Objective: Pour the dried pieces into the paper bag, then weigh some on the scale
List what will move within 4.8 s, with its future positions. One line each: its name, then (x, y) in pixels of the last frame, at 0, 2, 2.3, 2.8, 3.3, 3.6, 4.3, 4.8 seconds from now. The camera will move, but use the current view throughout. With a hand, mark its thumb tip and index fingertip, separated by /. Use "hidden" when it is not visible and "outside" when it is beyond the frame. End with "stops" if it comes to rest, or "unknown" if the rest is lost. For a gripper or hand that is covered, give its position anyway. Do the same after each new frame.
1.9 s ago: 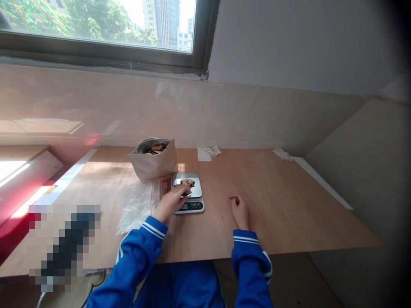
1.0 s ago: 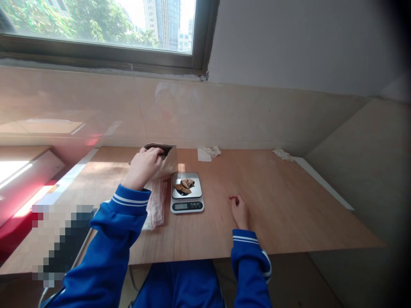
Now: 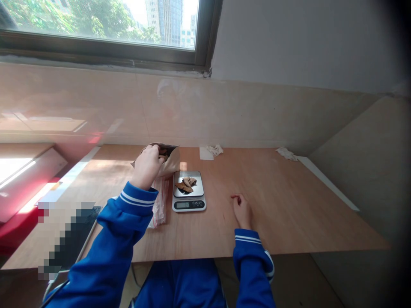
brown paper bag: (166, 163) (166, 163) (166, 163) (166, 163) (166, 163) (166, 163) (149, 152) (148, 154)
tan dried slice: hidden hidden (155, 131) (170, 167) (203, 199) (214, 196) stops
right hand: (237, 199)/(232, 198) (237, 198)/(232, 198) (237, 199)/(232, 198) (236, 197)/(232, 197) (210, 200)/(204, 196) (218, 201)/(218, 195) (213, 203)/(218, 194) (216, 201)/(218, 194)

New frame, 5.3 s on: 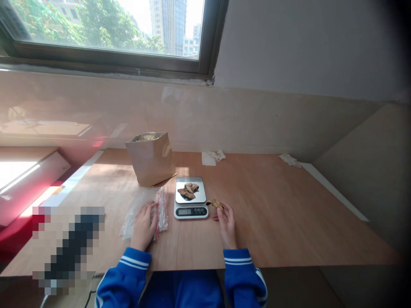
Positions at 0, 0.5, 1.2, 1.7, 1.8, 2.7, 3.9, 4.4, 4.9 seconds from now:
tan dried slice: (216, 204) (206, 196) (213, 199) (200, 194) (198, 193) (198, 194) (198, 194) (196, 194) (190, 188)
clear zip bag with red seal: (143, 212) (143, 212) (143, 212) (143, 212) (143, 212) (145, 229) (152, 214) (153, 211) (155, 209)
left hand: (156, 212)/(158, 205) (156, 212)/(158, 205) (156, 212)/(158, 205) (156, 212)/(158, 205) (156, 212)/(158, 205) (149, 226)/(158, 206) (147, 202)/(150, 199) unknown
right hand: (219, 209)/(220, 203) (207, 202)/(213, 196) (212, 204)/(220, 200) (200, 203)/(205, 198) (200, 203)/(202, 197) (156, 232)/(152, 232) (195, 212)/(192, 206) (199, 202)/(199, 191) (198, 189)/(194, 187)

